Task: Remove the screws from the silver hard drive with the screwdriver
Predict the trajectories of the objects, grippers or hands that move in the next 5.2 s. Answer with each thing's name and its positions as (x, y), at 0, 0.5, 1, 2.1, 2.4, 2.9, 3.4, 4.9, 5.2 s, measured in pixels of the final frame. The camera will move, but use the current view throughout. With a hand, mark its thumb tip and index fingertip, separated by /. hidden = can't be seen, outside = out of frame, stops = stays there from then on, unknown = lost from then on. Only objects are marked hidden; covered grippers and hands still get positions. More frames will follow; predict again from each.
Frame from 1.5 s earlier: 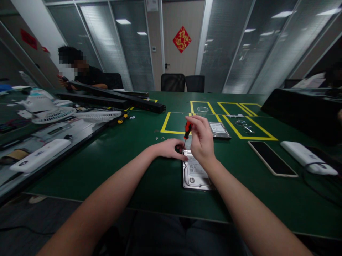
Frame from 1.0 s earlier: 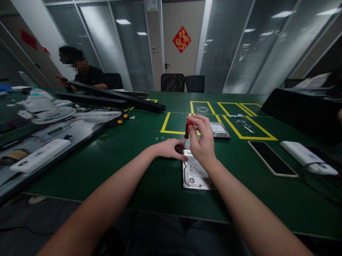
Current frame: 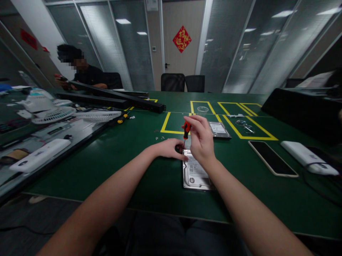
right hand: (194, 128)/(184, 118) (192, 127)/(186, 118) (190, 128)/(188, 120) (196, 128)/(185, 119) (197, 128)/(186, 119) (195, 127)/(186, 119) (194, 126)/(186, 119) (188, 128)/(191, 120) (186, 128)/(188, 120)

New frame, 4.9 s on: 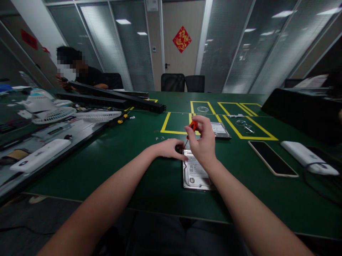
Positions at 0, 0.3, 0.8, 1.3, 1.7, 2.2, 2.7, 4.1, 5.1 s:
right hand: (188, 128)/(191, 120) (186, 128)/(188, 120) (197, 127)/(186, 119) (194, 126)/(187, 119) (190, 127)/(190, 120) (185, 128)/(187, 121) (193, 126)/(185, 118) (189, 127)/(189, 121) (190, 128)/(186, 120)

